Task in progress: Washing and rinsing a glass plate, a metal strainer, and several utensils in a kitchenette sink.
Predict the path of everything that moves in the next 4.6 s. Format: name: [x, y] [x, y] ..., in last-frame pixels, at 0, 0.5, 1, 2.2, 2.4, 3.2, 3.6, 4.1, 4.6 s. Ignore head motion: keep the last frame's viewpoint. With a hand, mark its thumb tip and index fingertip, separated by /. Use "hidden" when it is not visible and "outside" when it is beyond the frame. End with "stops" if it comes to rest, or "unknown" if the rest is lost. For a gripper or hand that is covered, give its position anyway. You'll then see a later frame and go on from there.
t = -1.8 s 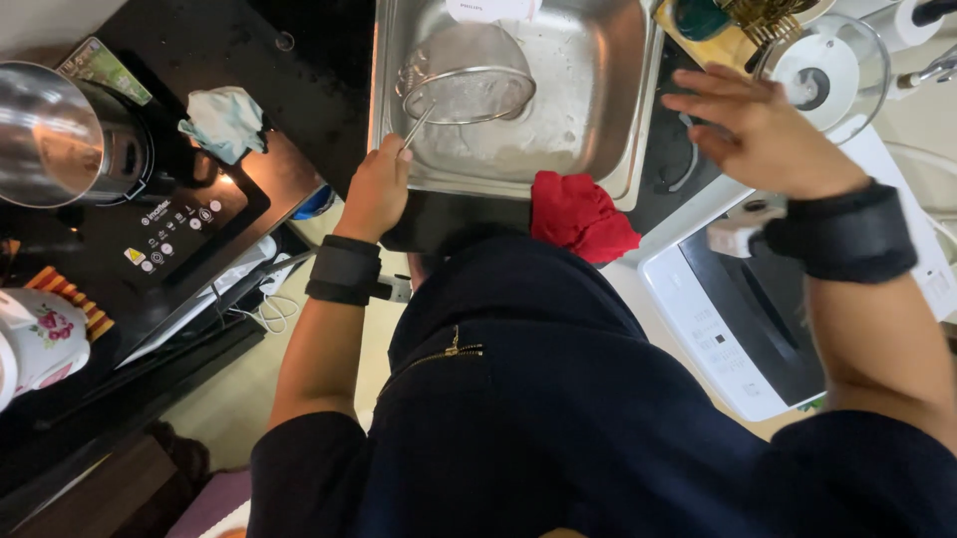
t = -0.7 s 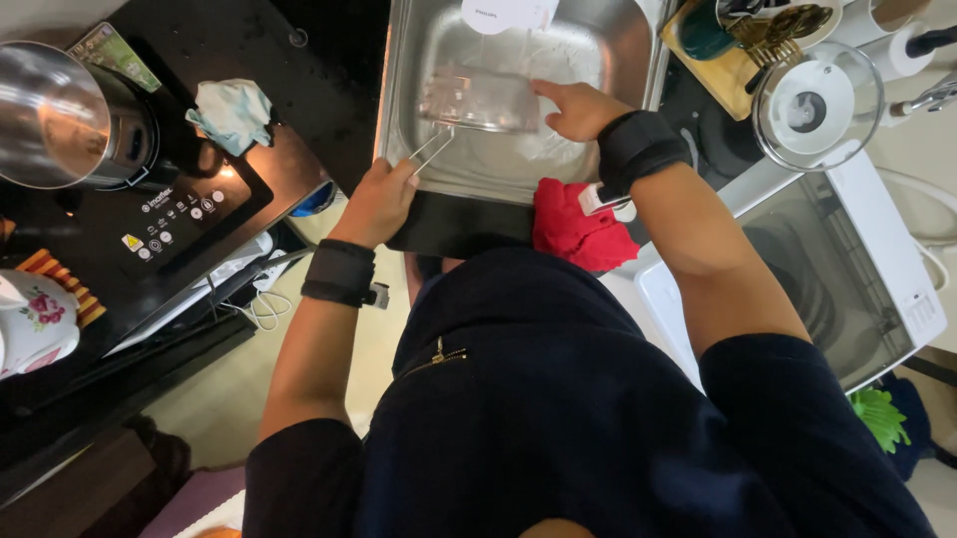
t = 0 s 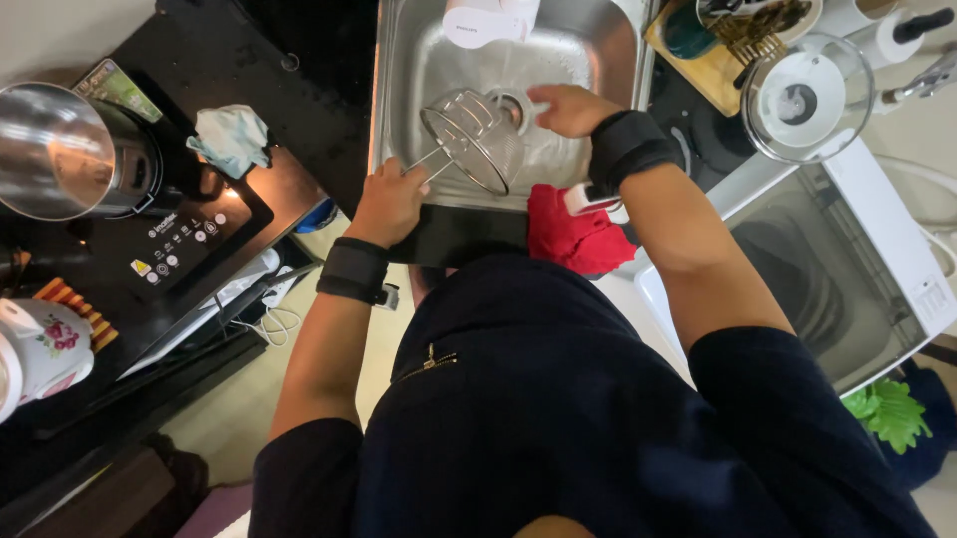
metal mesh strainer basket: [473, 139] [480, 141] [479, 127] [505, 101] [501, 104] [501, 125] [500, 122] [501, 106] [516, 100]
left hand: [425, 192]/[426, 178] [421, 195]/[424, 180] [405, 208]/[412, 191] [426, 195]/[426, 181] [422, 197]/[424, 181] [414, 217]/[417, 200] [412, 213]/[416, 197] [416, 196]/[414, 184] [429, 179]/[425, 168]
right hand: [540, 123]/[530, 94] [536, 149]/[538, 157] [537, 116]/[533, 122] [558, 108]/[558, 112] [556, 116]/[559, 115] [550, 149]/[555, 147] [550, 147]/[553, 144] [554, 123]/[556, 123] [567, 112]/[569, 118]

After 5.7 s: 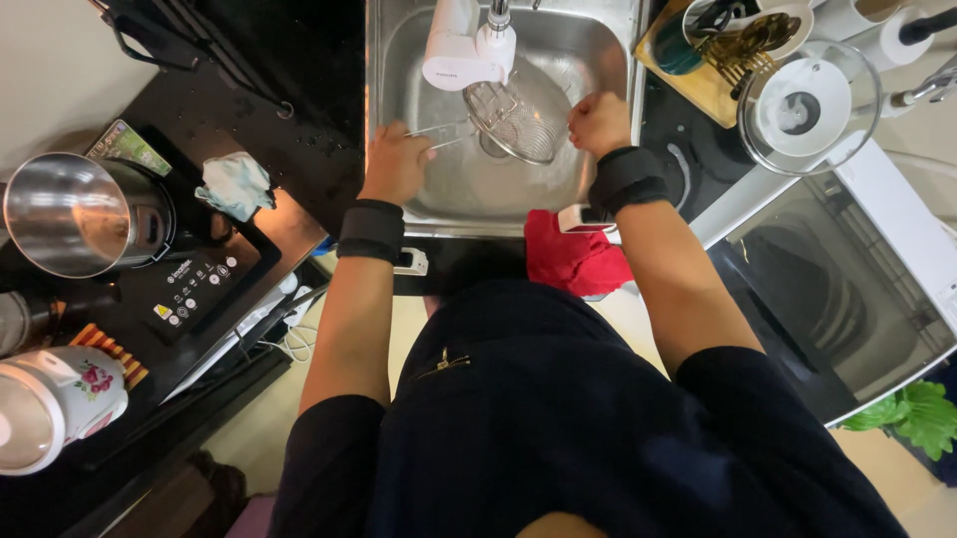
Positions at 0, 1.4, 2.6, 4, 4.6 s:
metal mesh strainer basket: [517, 115] [490, 97] [470, 98] [454, 94] [435, 59]
left hand: [430, 155]/[431, 147] [475, 115]/[471, 115] [465, 118]/[454, 123] [429, 113]/[430, 125] [399, 101]/[401, 95]
right hand: [578, 113]/[570, 123] outside outside outside outside

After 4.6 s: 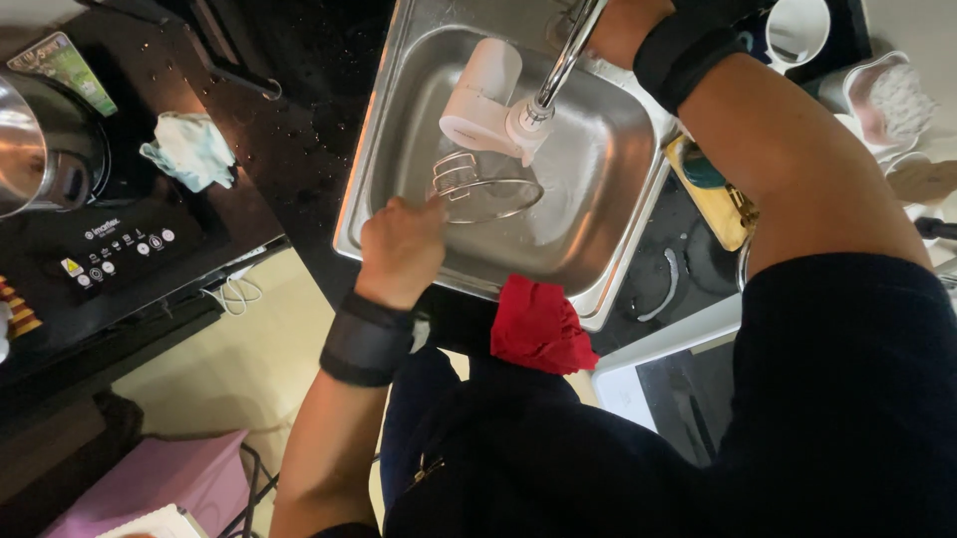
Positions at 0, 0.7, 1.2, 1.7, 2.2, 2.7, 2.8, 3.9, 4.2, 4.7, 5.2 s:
metal mesh strainer basket: [487, 187] [478, 182] [478, 181] [497, 203] [503, 231] [524, 264] [540, 274] [604, 315] [580, 336] [529, 297] [483, 268]
left hand: [436, 221]/[439, 210] [408, 247]/[409, 241] [410, 248]/[410, 244] [408, 251]/[409, 247] [399, 266]/[403, 256] [385, 313]/[390, 301] [391, 325]/[395, 312] [406, 356]/[406, 346] [404, 353]/[403, 342] [433, 299]/[425, 291] [420, 276]/[418, 270]
right hand: [603, 43]/[593, 42] [608, 32]/[595, 25] [608, 42]/[602, 36] [589, 143]/[590, 141] [605, 303]/[604, 293] [547, 299]/[546, 266] [556, 301]/[559, 268] [591, 317]/[588, 310] [601, 295]/[616, 298] [598, 313]/[596, 293] [523, 232]/[517, 195]

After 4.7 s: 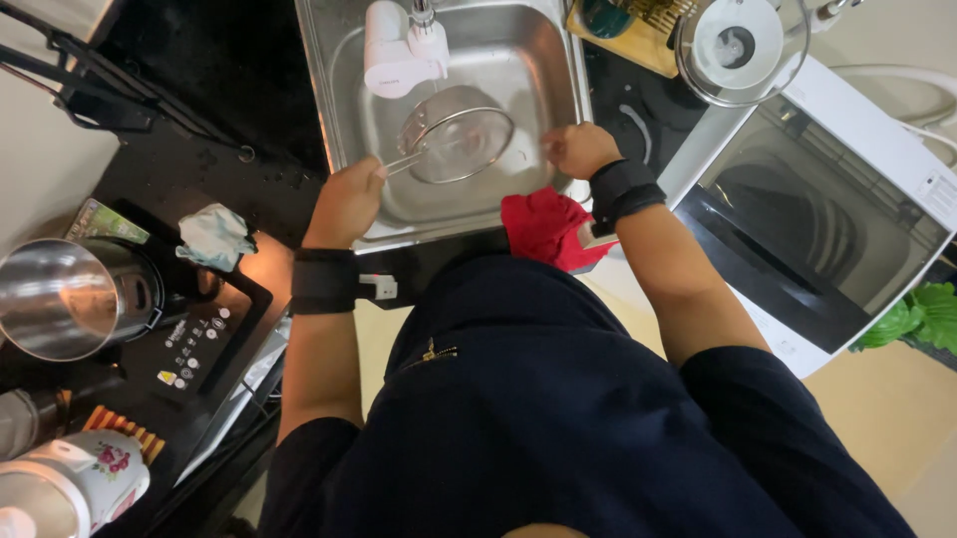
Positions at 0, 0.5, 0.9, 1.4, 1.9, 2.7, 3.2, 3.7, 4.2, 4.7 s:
metal mesh strainer basket: [458, 133] [424, 150] [414, 153] [413, 122] [448, 86] [499, 79] [476, 96] [455, 106] [465, 97] [438, 96]
left hand: [384, 171]/[378, 175] [378, 179]/[376, 181] [359, 184]/[364, 183] [375, 161]/[374, 158] [404, 133]/[405, 127] [454, 94]/[449, 87] [445, 99]/[429, 105] [414, 141]/[383, 150] [399, 152]/[390, 152] [412, 143]/[400, 133]
right hand: [551, 153]/[541, 142] [455, 128]/[432, 101] [414, 102]/[416, 87] [429, 106]/[412, 96] [462, 100]/[454, 82] [509, 85]/[517, 63] [497, 105]/[510, 64] [471, 124]/[486, 86] [474, 107]/[485, 88] [434, 88]/[453, 74]

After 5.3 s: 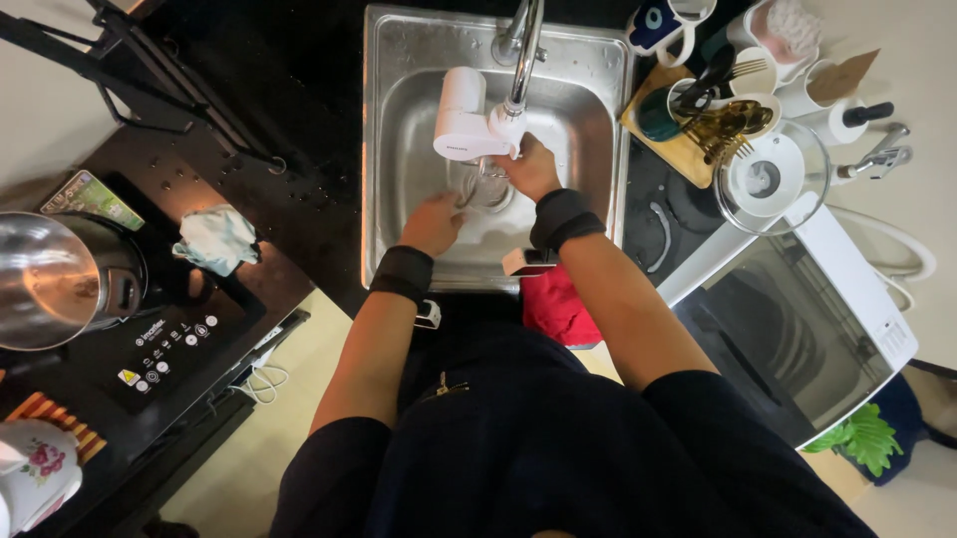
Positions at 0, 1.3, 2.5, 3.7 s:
metal mesh strainer basket: [478, 176] [509, 200] [479, 218] [558, 220]
left hand: [464, 218]/[458, 198] [448, 236]/[456, 216] [420, 249]/[425, 231] [487, 255]/[511, 215]
right hand: [492, 155]/[510, 148] [566, 207]/[561, 194] [532, 216]/[524, 205] [620, 263]/[632, 243]

